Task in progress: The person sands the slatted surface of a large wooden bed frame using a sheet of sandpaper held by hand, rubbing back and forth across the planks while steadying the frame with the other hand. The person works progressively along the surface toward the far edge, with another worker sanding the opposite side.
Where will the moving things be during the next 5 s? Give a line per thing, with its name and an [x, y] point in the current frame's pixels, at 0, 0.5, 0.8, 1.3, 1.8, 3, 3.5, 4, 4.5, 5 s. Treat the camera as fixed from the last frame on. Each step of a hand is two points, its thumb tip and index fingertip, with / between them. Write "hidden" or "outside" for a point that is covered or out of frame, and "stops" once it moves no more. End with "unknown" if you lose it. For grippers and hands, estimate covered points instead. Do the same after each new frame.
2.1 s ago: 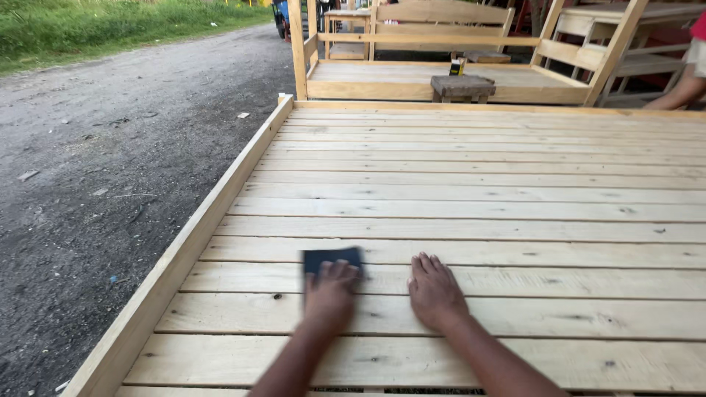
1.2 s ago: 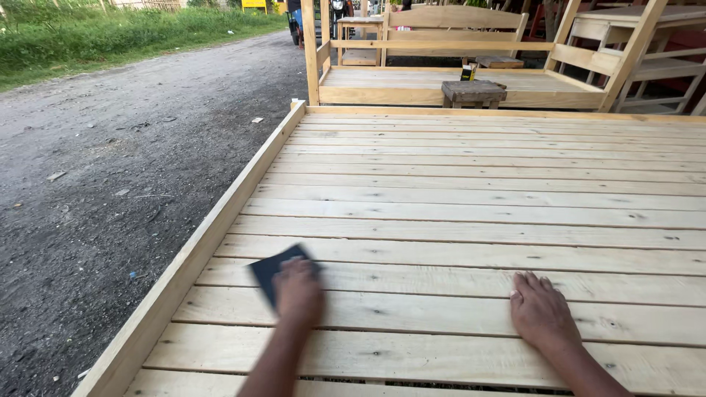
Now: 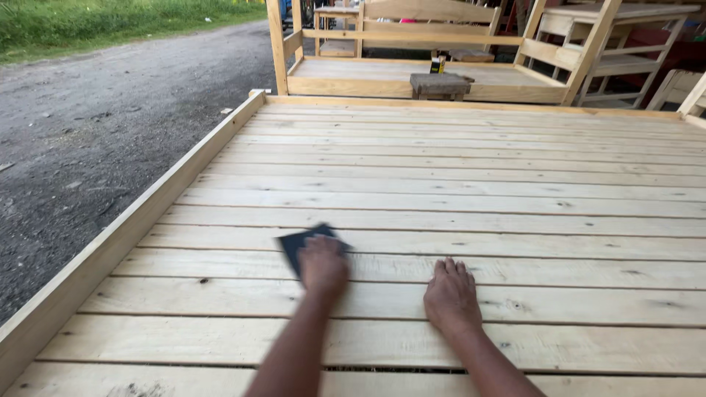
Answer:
black sandpaper sheet: [312, 250] [289, 251] [417, 257] [413, 258] [356, 248] [316, 257] [237, 270] [252, 278] [287, 279] [272, 280]
left hand: [346, 254]/[337, 233] [330, 251]/[321, 228] [436, 267]/[436, 245] [436, 267]/[431, 244] [386, 254]/[382, 233] [348, 264]/[346, 245] [280, 269]/[277, 245] [283, 283]/[287, 267] [311, 286]/[314, 267] [292, 283]/[296, 262]
right hand: [433, 275]/[440, 261] [476, 274]/[481, 256] [478, 274]/[484, 257] [479, 273]/[487, 257] [479, 275]/[487, 260] [476, 269]/[483, 256] [477, 268]/[483, 252] [477, 262]/[482, 249] [481, 258]/[483, 245] [354, 271]/[356, 256]

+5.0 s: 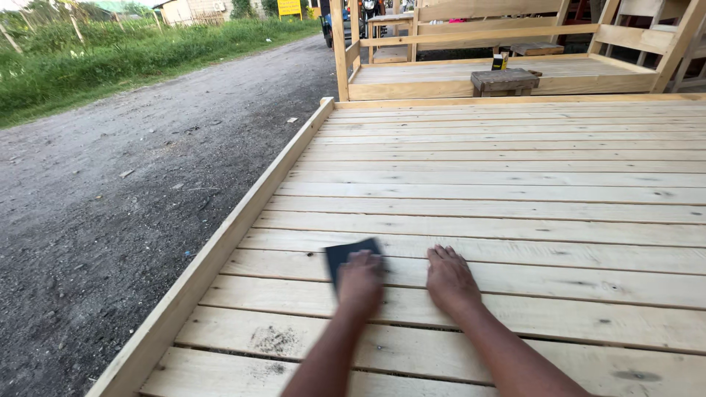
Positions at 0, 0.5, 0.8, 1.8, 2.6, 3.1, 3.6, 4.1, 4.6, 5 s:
black sandpaper sheet: [354, 264] [389, 267] [256, 262] [301, 259] [324, 249] [293, 258] [311, 258] [378, 253] [461, 260] [419, 253]
left hand: [373, 267]/[374, 248] [401, 274]/[409, 254] [286, 253]/[276, 223] [321, 272]/[327, 254] [350, 254]/[354, 243] [329, 259]/[328, 241] [345, 259]/[346, 237] [407, 258]/[410, 248] [479, 265]/[482, 249] [447, 259]/[444, 249]
right hand: [429, 258]/[429, 245] [436, 260]/[432, 247] [437, 261]/[436, 249] [443, 267]/[441, 253] [443, 266]/[442, 253] [439, 262]/[434, 248] [537, 272]/[542, 252] [536, 273]/[540, 257] stops

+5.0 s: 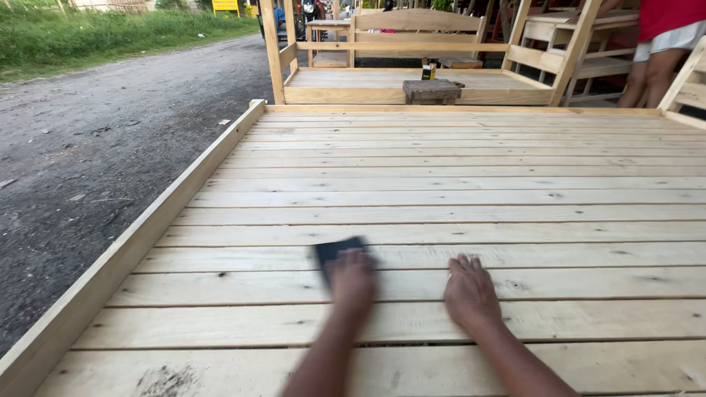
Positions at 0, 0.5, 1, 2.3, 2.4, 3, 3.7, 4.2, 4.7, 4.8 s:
black sandpaper sheet: [343, 261] [277, 259] [273, 255] [293, 251] [356, 245] [361, 240] [387, 270] [291, 272] [275, 271] [361, 266]
left hand: [369, 266]/[367, 256] [315, 261]/[313, 241] [315, 255]/[313, 232] [335, 244]/[330, 230] [387, 244]/[381, 237] [386, 239]/[385, 233] [398, 271]/[399, 257] [321, 263]/[318, 259] [317, 275]/[309, 252] [391, 273]/[383, 253]
right hand: [451, 272]/[452, 258] [451, 273]/[452, 259] [453, 276]/[452, 262] [453, 275]/[449, 262] [454, 276]/[449, 262] [458, 277]/[453, 262] [458, 272]/[451, 253] [455, 265]/[448, 254] [508, 269]/[517, 251] [506, 268]/[511, 252]

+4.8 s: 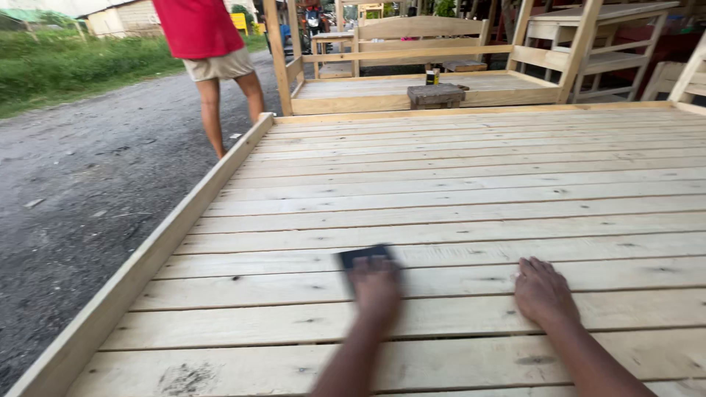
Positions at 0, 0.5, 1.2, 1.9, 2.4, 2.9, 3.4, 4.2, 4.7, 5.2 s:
black sandpaper sheet: [368, 269] [342, 262] [433, 258] [490, 267] [414, 261] [419, 269] [400, 272] [408, 242] [481, 265] [491, 272]
left hand: [398, 275]/[390, 256] [380, 267]/[372, 243] [467, 267]/[457, 249] [514, 275]/[513, 259] [433, 267]/[430, 247] [448, 278]/[447, 263] [425, 284]/[426, 265] [436, 248]/[431, 235] [505, 286]/[509, 268] [515, 294]/[520, 278]
right hand: [514, 266]/[519, 250] [549, 276]/[546, 261] [544, 286]/[539, 270] [541, 288]/[537, 272] [544, 289]/[539, 272] [549, 292]/[543, 272] [553, 288]/[545, 271] [555, 287]/[546, 269] [552, 290]/[542, 272] [550, 289]/[540, 271]

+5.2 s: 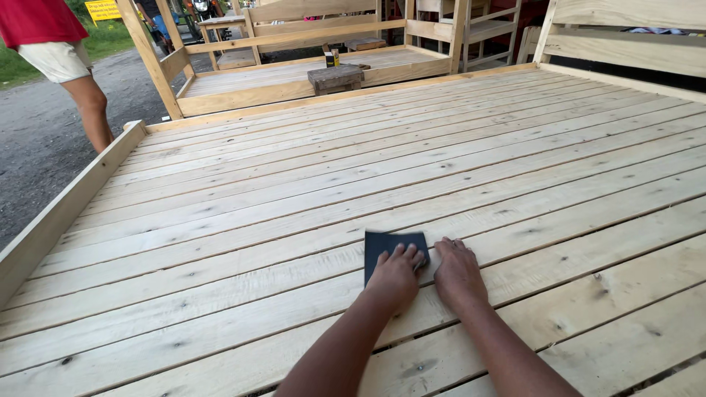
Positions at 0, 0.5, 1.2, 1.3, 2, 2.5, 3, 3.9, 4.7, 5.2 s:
black sandpaper sheet: [395, 256] [389, 252] [397, 266] [388, 284] [378, 251] [385, 255] [391, 257] [196, 306] [133, 332] [115, 329]
left hand: [418, 274]/[422, 255] [412, 268]/[415, 248] [420, 287]/[423, 264] [411, 304]/[418, 280] [404, 267]/[404, 249] [411, 271]/[410, 252] [417, 272]/[416, 248] [247, 288]/[239, 270] [191, 309]/[185, 291] [160, 319]/[169, 297]
right hand: [448, 261]/[439, 244] [446, 252]/[437, 241] [445, 236]/[440, 231] [445, 235]/[440, 232] [442, 232]/[435, 231] [431, 237]/[422, 236] [416, 240]/[403, 234] [397, 262]/[391, 241] [406, 244]/[399, 230] [419, 251]/[427, 229]

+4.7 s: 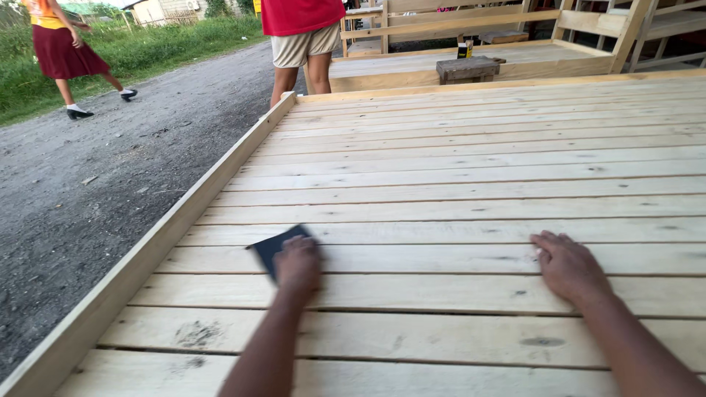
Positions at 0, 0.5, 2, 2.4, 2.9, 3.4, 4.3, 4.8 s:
black sandpaper sheet: [284, 253] [273, 247] [355, 270] [374, 265] [331, 273] [367, 265] [311, 276] [291, 284]
left hand: [325, 247]/[322, 233] [303, 248]/[310, 234] [292, 319]/[297, 286] [368, 366]/[363, 319] [293, 306]/[282, 276] [366, 369]/[370, 328] [255, 280]/[244, 258] [236, 265]/[240, 247]
right hand: [534, 243]/[527, 228] [549, 252]/[563, 233] [348, 297]/[354, 286] [370, 289]/[366, 255] [315, 294]/[310, 273] [332, 270]/[335, 251] [280, 285]/[281, 266] [258, 301]/[260, 277]

